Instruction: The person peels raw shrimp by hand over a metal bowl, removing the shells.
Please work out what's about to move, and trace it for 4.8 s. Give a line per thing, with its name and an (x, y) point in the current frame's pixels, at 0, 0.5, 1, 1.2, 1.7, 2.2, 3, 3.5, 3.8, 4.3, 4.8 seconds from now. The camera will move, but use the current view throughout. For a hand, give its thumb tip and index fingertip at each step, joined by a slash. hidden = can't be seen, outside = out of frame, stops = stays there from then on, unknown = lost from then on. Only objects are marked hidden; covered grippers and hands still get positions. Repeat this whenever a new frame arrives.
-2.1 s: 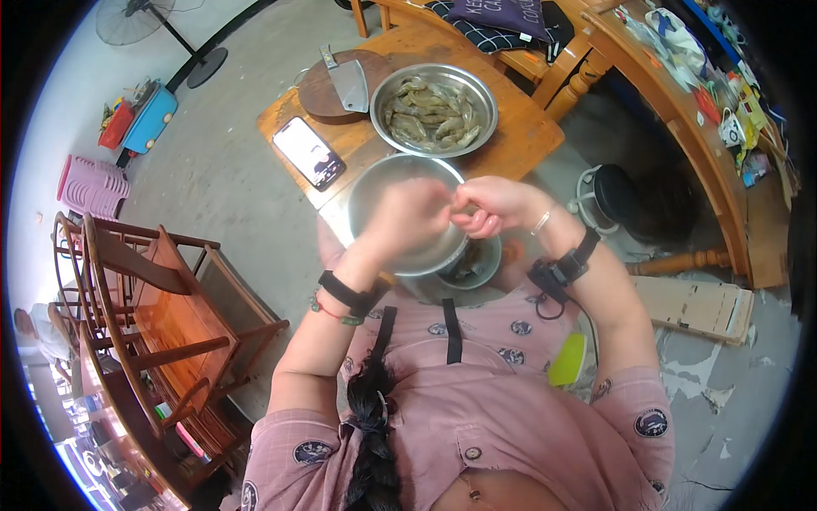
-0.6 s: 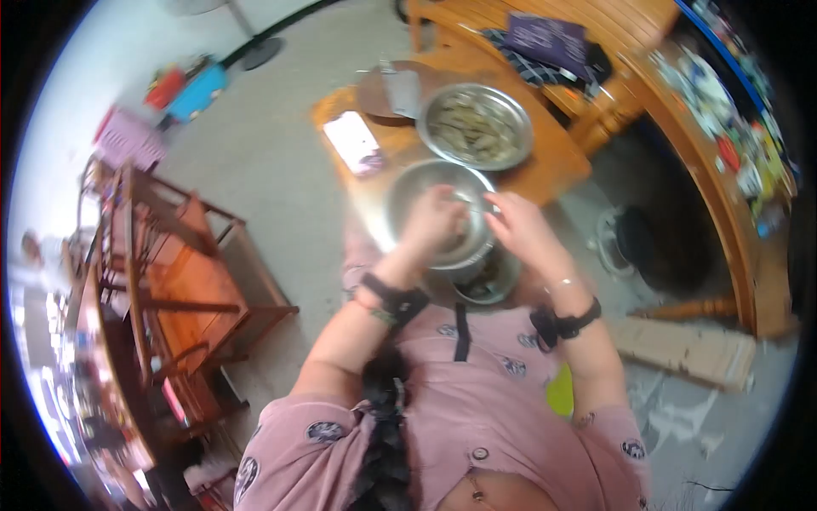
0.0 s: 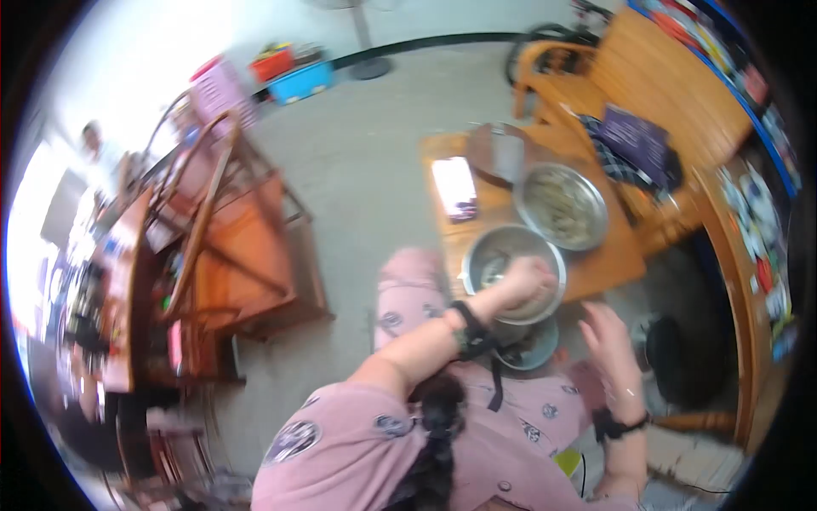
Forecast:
left hand: (552, 276)/(549, 273) (533, 275)/(533, 271) (526, 267)/(527, 266) (525, 270)/(527, 267) (523, 267)/(527, 263) (522, 268)/(523, 264) (520, 272)/(521, 269) (521, 275)/(522, 276) (522, 279)/(523, 283) (523, 276)/(524, 278) (522, 276)/(524, 276)
right hand: (586, 322)/(588, 303) (543, 281)/(548, 261) (536, 275)/(537, 264) (540, 271)/(540, 266) (565, 270)/(561, 268) (568, 307)/(571, 305) (553, 284)/(556, 276) (530, 280)/(535, 275) (525, 281)/(534, 282) (529, 276)/(537, 280) (528, 277)/(533, 268)

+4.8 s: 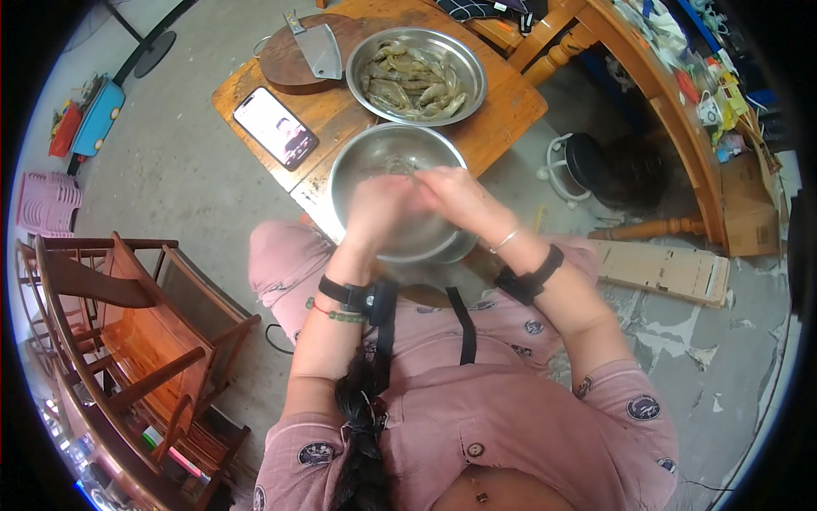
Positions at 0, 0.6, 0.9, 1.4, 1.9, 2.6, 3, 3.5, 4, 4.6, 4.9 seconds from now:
raw shrimp: (414, 180) (418, 177) (422, 179) (432, 182) (444, 196) (436, 187) (440, 184) (449, 186) (459, 188) (450, 172) (441, 171)
left hand: (411, 186)/(412, 184) (419, 186)/(421, 186) (425, 188)/(426, 188) (429, 194)/(432, 187) (436, 200)/(437, 193) (427, 194)/(430, 191) (435, 194)/(439, 188) (426, 174)/(425, 164) (451, 198)/(461, 186) (433, 177)/(428, 164) (427, 176)/(418, 165)
right hand: (420, 191)/(420, 175) (426, 190)/(423, 177) (431, 188)/(429, 182) (446, 178)/(439, 176) (449, 205)/(447, 199) (446, 195)/(442, 184) (452, 182)/(442, 183) (464, 175)/(460, 182) (463, 187)/(462, 192) (471, 170)/(457, 170) (457, 176)/(443, 170)

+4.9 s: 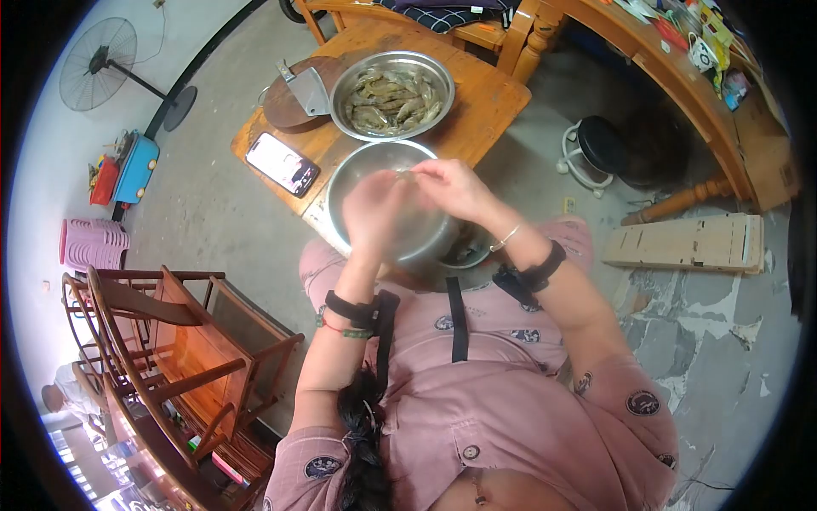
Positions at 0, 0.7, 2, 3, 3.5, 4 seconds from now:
raw shrimp: (406, 175) (412, 179) (417, 185) (394, 190) (399, 191) (402, 182)
left hand: (397, 182)/(389, 174) (406, 186)/(401, 179) (408, 194)/(405, 183) (384, 180)/(381, 173) (387, 186)/(386, 181) (406, 190)/(406, 189)
right hand: (416, 176)/(407, 174) (423, 183)/(415, 180) (427, 184)/(422, 187) (472, 202)/(479, 196) (479, 196)/(478, 196) (415, 194)/(409, 178)

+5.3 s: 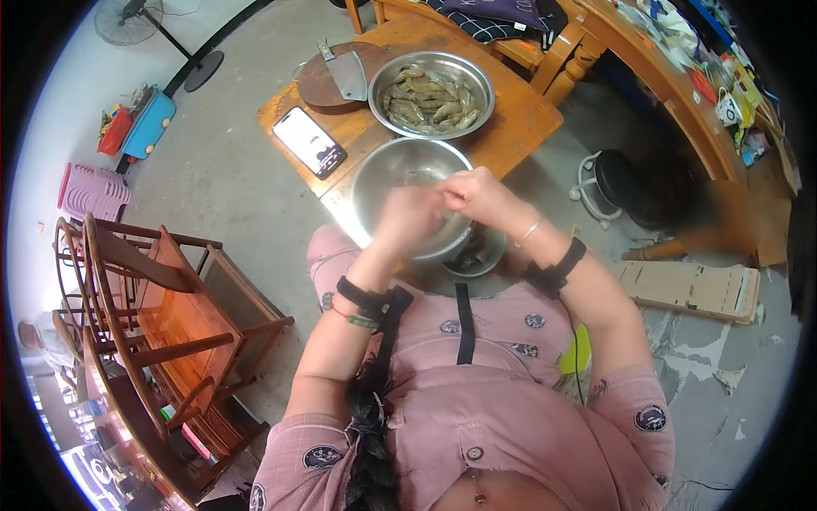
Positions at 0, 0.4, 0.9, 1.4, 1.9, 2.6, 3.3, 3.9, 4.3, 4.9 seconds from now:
raw shrimp: (440, 192) (437, 190) (439, 188) (439, 180) (440, 179) (440, 179) (436, 172) (450, 170) (459, 175) (445, 189)
left hand: (437, 197)/(437, 207) (438, 195)/(436, 210) (437, 196)/(440, 203) (438, 186)/(440, 196) (436, 185)/(436, 197) (439, 184)/(436, 198) (437, 176)/(435, 189) (441, 169)/(441, 165) (439, 170)/(445, 161) (436, 156)/(432, 151)
right hand: (445, 195)/(438, 186) (442, 200)/(444, 196) (448, 191)/(442, 188) (453, 191)/(441, 177) (453, 185)/(441, 173) (452, 191)/(452, 188) (447, 176)/(442, 164) (458, 163)/(451, 165) (466, 165)/(457, 162) (460, 192)/(454, 194)

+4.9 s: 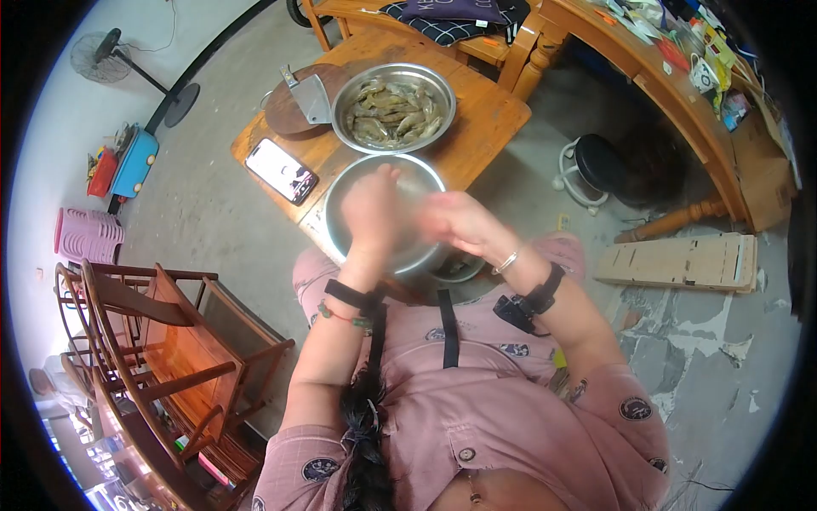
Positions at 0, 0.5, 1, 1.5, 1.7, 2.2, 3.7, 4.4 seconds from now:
raw shrimp: (407, 203) (389, 197) (397, 203) (400, 201) (401, 201) (405, 200) (398, 197) (418, 190)
left hand: (394, 173)/(389, 168) (388, 184)/(387, 192) (394, 192)/(394, 205) (404, 197)/(402, 211) (405, 197)/(403, 212) (402, 192)/(405, 209) (397, 190)/(403, 203) (399, 194)/(406, 182)
right hand: (423, 204)/(417, 207) (485, 217)/(488, 215) (455, 199)/(453, 187) (408, 205)/(410, 197) (407, 204)/(412, 197) (411, 200)/(413, 198) (405, 193)/(401, 189) (423, 175)/(418, 181)

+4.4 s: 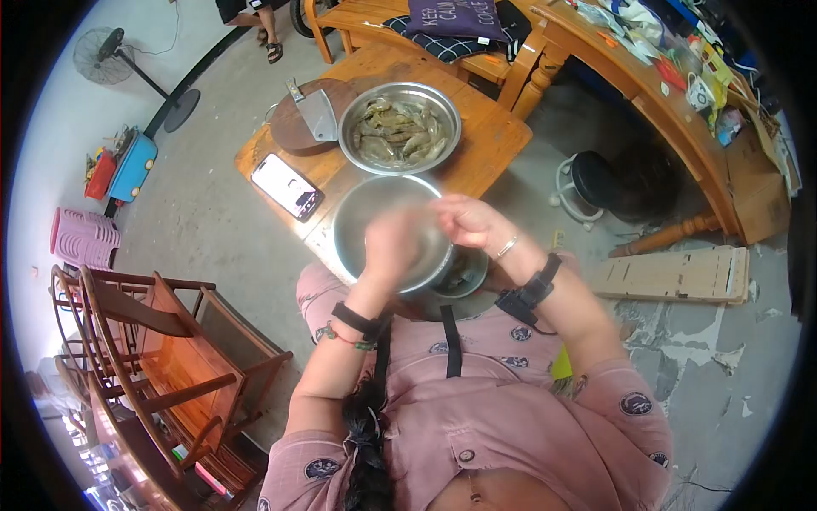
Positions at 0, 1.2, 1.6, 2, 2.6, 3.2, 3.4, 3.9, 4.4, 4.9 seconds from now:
raw shrimp: (428, 213) hidden hidden (416, 224) (407, 197) (399, 173) (378, 177) hidden hidden hidden
raw shrimp: hidden hidden hidden hidden hidden hidden hidden hidden (381, 128) (397, 144)
left hand: (410, 217)/(417, 206) (410, 208)/(406, 210) (416, 224)/(417, 220) (416, 223)/(411, 224) (385, 191)/(381, 192) (385, 160)/(382, 160) (373, 174)/(369, 173) (391, 194)/(381, 188) (370, 133)/(373, 132) (393, 139)/(389, 138)
right hand: (432, 198)/(428, 204) (486, 244)/(478, 238) (458, 224)/(453, 204) (423, 228)/(422, 220) (430, 224)/(433, 219) (434, 220)/(436, 214) (430, 222)/(427, 215) (456, 187)/(455, 181) (466, 194)/(464, 190) (455, 184)/(455, 164)

